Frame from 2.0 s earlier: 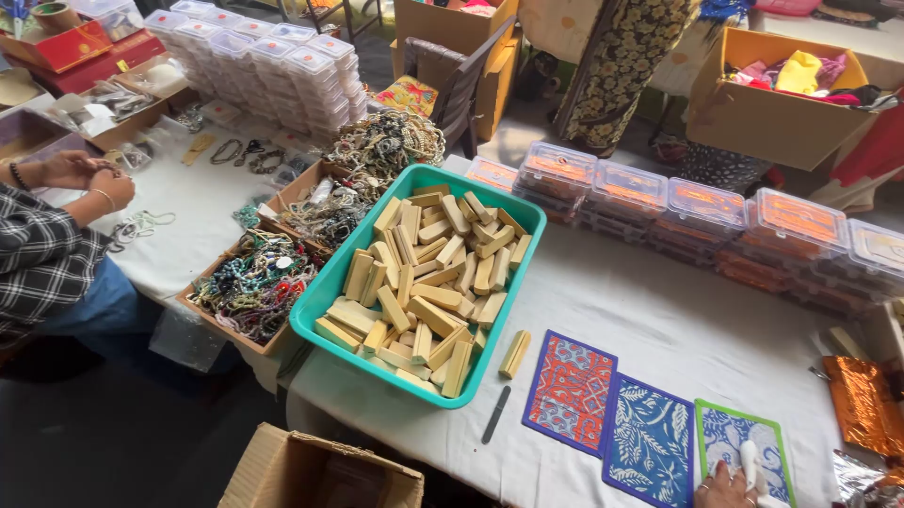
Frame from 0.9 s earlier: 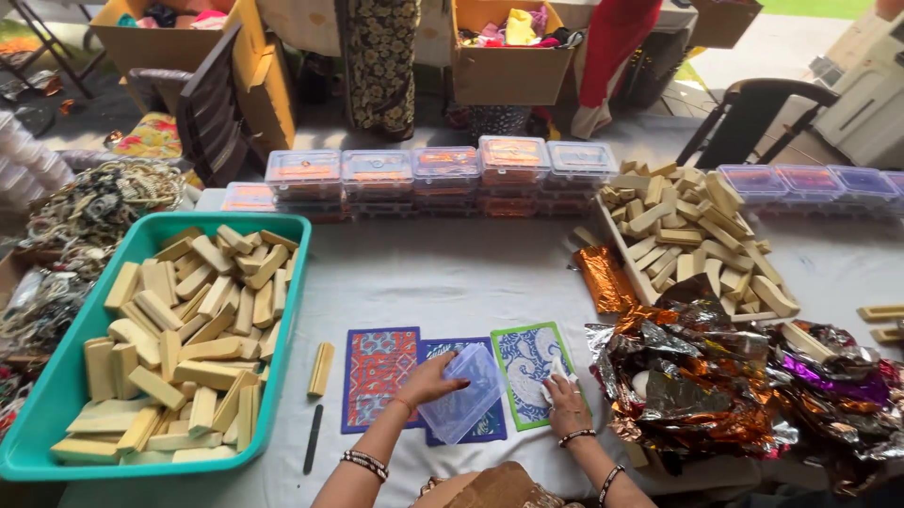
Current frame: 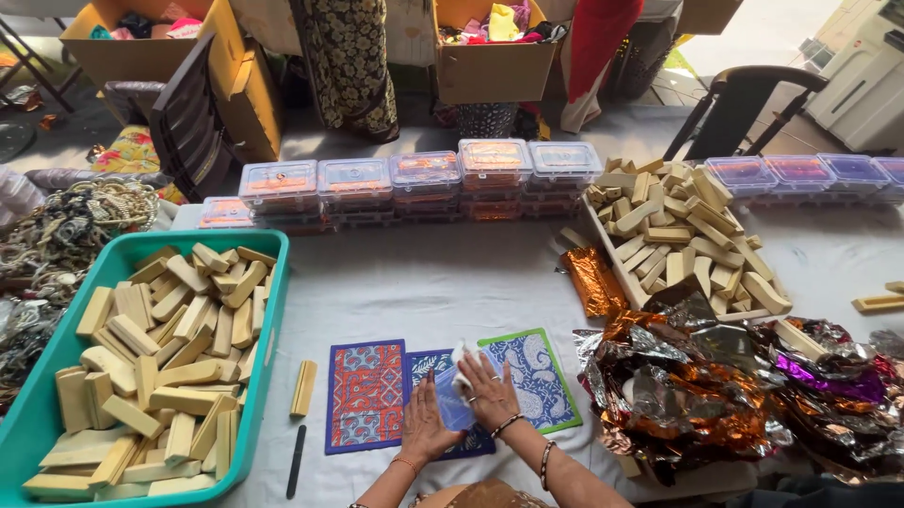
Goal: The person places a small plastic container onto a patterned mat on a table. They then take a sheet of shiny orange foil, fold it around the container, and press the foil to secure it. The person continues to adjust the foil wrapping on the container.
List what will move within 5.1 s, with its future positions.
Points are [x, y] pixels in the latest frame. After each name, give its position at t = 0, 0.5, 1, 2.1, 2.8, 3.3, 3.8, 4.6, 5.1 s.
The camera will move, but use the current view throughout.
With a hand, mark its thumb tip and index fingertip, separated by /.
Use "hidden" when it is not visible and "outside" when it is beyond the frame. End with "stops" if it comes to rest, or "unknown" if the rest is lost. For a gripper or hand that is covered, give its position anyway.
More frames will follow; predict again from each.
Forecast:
small clear plastic container: [458, 397] [478, 385] [480, 386] [469, 391] [464, 372] [462, 381] [470, 379] [477, 354] [475, 360]
white wiping cloth: [463, 371] [442, 383] [443, 376] [492, 352] [454, 379] [468, 339] [497, 350] [495, 331] [510, 359]
left hand: [466, 431]/[426, 371] [456, 422]/[426, 369] [457, 420]/[430, 373] [464, 434]/[433, 372] [459, 410]/[438, 375] [445, 406]/[434, 373] [475, 432]/[431, 367] [461, 412]/[428, 373] [463, 407]/[440, 337]
right hand: [462, 389]/[459, 359] [440, 422]/[436, 389] [444, 407]/[439, 378] [494, 360]/[494, 343] [462, 408]/[452, 388] [472, 353]/[469, 335] [500, 364]/[500, 347] [491, 343]/[501, 318] [508, 371]/[510, 353]

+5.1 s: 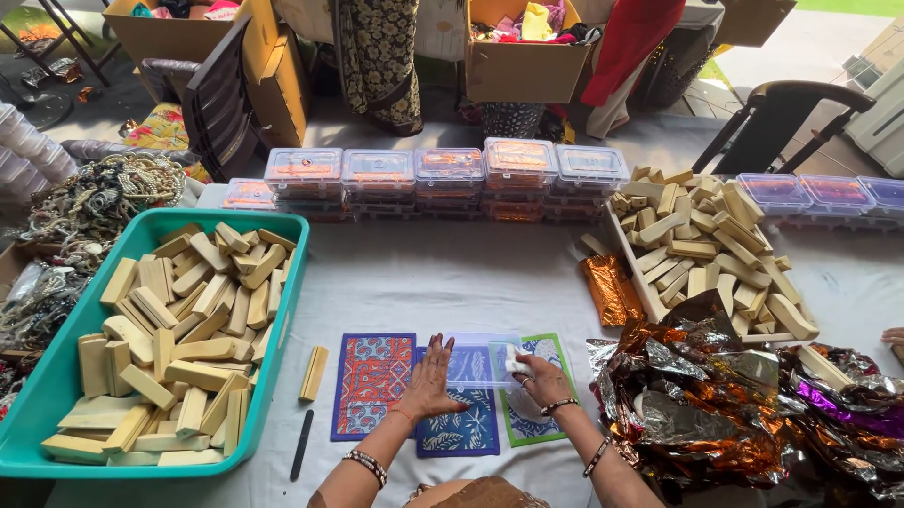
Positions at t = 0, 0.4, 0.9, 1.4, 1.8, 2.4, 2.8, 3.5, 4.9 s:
small clear plastic container: [482, 361] [497, 374] [493, 384] [507, 375] [492, 384] [492, 382] [505, 374] stops
white wiping cloth: [517, 363] [527, 342] [503, 345] [469, 384] [502, 341] [512, 345] [471, 375] [475, 376] [464, 367]
left hand: [467, 408]/[448, 335] [479, 413]/[457, 353] [484, 425]/[459, 357] [479, 421]/[456, 359] [483, 425]/[459, 359] [483, 425]/[459, 358] [479, 421]/[455, 360] stops
right hand: [514, 374]/[518, 356] [519, 354]/[527, 338] [504, 355]/[510, 333] [476, 403]/[472, 376] [503, 354]/[507, 328] [508, 358]/[510, 331] [476, 397]/[470, 368] [483, 397]/[477, 369] [467, 391]/[465, 361]

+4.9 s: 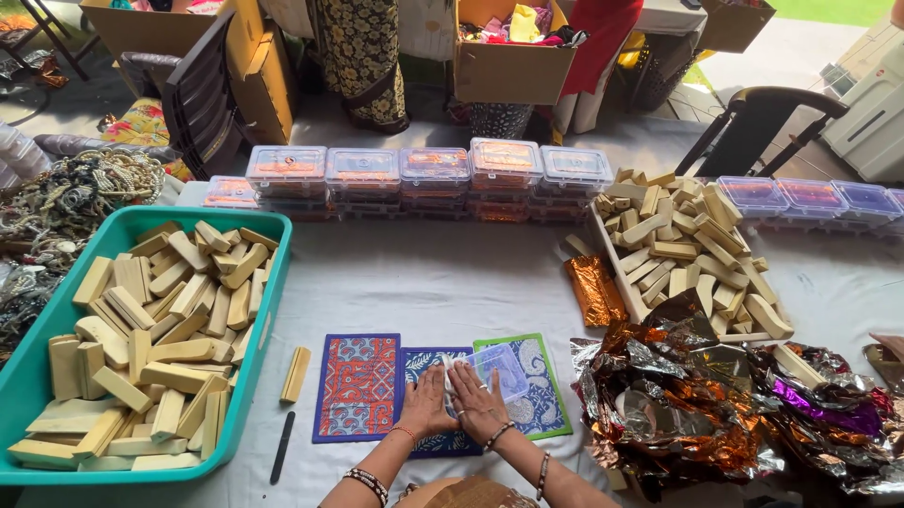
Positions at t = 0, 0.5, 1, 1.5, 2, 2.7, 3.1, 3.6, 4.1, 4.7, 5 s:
white wiping cloth: [451, 373] [482, 344] [502, 354] [455, 386] [468, 361] [451, 380] [502, 350] [528, 393] [476, 352] [524, 373] [437, 367]
left hand: [464, 425]/[438, 363] [468, 430]/[442, 363] [467, 430]/[441, 363] [465, 425]/[442, 364] [467, 431]/[441, 364] [462, 425]/[438, 366] [464, 434]/[438, 368] [474, 444]/[441, 373] [461, 414]/[459, 384] [470, 392]/[452, 356] [450, 400]/[423, 354]
right hand: [454, 397]/[451, 366] [481, 356]/[485, 330] [504, 369]/[503, 342] [462, 405]/[458, 374] [469, 373]/[471, 345] [447, 398]/[448, 366] [501, 359]/[507, 340] [526, 394]/[529, 395] [483, 372]/[481, 352] [530, 391]/[535, 370] [442, 379]/[442, 360]

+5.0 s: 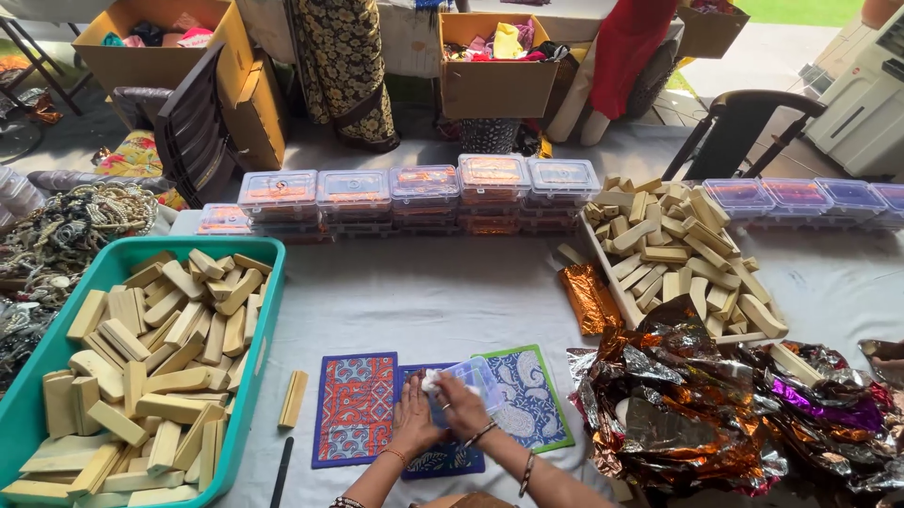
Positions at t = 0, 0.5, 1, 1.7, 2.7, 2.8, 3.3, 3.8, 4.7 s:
small clear plastic container: [468, 389] [450, 398] [451, 399] [452, 398] [467, 391] [463, 391] [465, 392] [461, 390] [457, 395]
white wiping cloth: [432, 382] [451, 357] [466, 370] [470, 359] [426, 399] [439, 405] [429, 378] [489, 379] [475, 354]
left hand: [447, 415]/[418, 369] [452, 439]/[415, 372] [451, 443]/[412, 373] [451, 442]/[416, 374] [446, 429]/[414, 372] [450, 437]/[419, 373] [449, 436]/[415, 376] [463, 435]/[418, 376] [461, 440]/[420, 377]
right hand: [437, 395]/[437, 375] [455, 375]/[451, 348] [477, 389]/[471, 361] [473, 379]/[471, 351] [428, 421]/[421, 391] [449, 427]/[436, 398] [432, 392]/[434, 362] [504, 396]/[483, 377] [478, 373]/[478, 344]

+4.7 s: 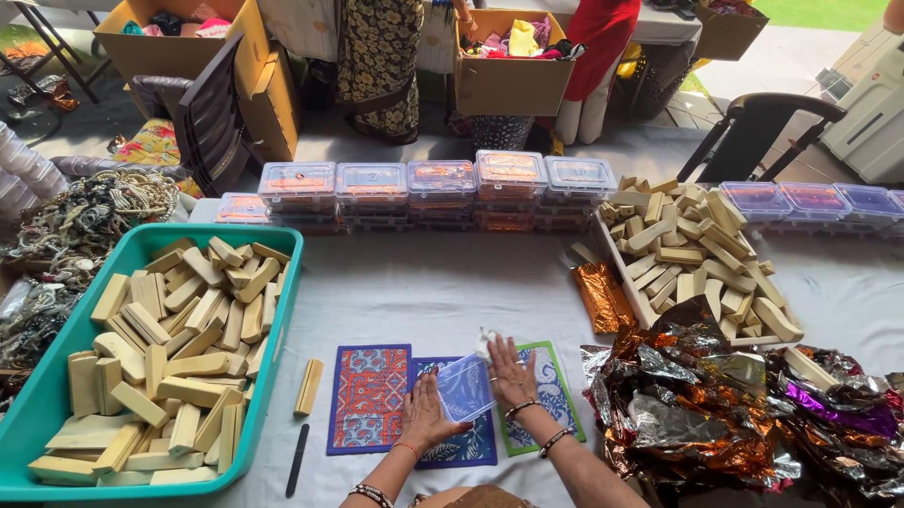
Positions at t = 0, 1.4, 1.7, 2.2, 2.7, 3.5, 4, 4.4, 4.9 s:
small clear plastic container: [468, 387] [469, 364] [477, 366] [468, 394] [463, 396] [465, 396] [468, 390] [479, 388] [469, 394]
white wiping cloth: [486, 347] [493, 341] [471, 396] [482, 370] [479, 351] [463, 353] [486, 373] [456, 367] [499, 357]
left hand: [471, 431]/[431, 368] [480, 413]/[482, 397] [451, 364]/[441, 334] [464, 423]/[429, 370] [465, 434]/[435, 364] [467, 436]/[431, 363] [466, 435]/[431, 363] [463, 429]/[429, 366] [468, 437]/[433, 365]
right hand: [488, 365]/[490, 337] [498, 348]/[497, 333] [481, 408]/[475, 396] [497, 378]/[490, 367] [482, 373]/[484, 360] [472, 376]/[474, 349] [486, 402]/[474, 375] [458, 393]/[458, 362] [503, 381]/[500, 354]

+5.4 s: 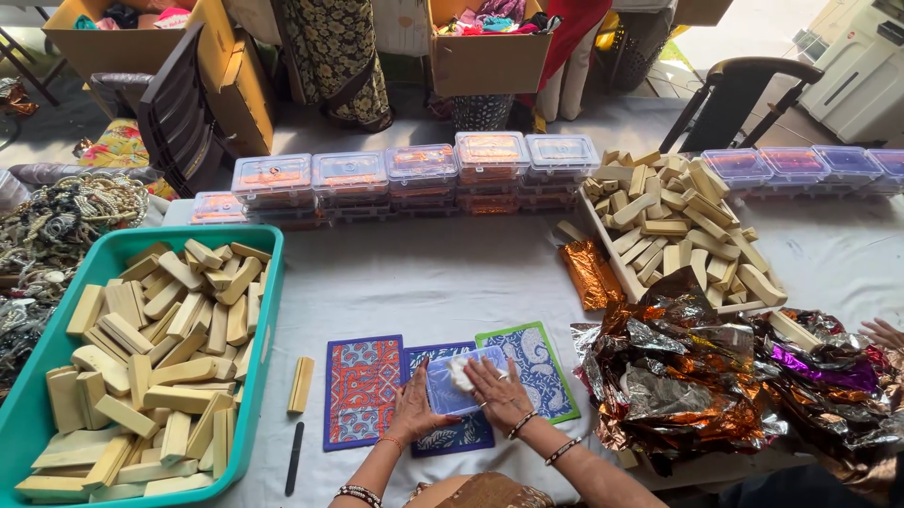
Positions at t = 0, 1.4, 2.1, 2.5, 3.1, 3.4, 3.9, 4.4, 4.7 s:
white wiping cloth: [462, 373] [566, 372] [574, 378] [574, 378] [574, 378] [574, 378] [574, 378] [574, 378] hidden
left hand: [461, 424]/[424, 355] [464, 425]/[424, 355] [456, 426]/[436, 358] [459, 417]/[433, 358] [473, 379]/[467, 353] [491, 388]/[476, 398] [474, 390]/[469, 369] [455, 420]/[456, 368] [451, 416]/[458, 368]
right hand: [471, 394]/[461, 366] [563, 387]/[569, 374] [541, 387]/[551, 366] [533, 384]/[538, 366] [495, 389]/[494, 380] [465, 430]/[464, 420] [524, 348]/[534, 318] [856, 358]/[892, 348] [520, 357]/[521, 332]

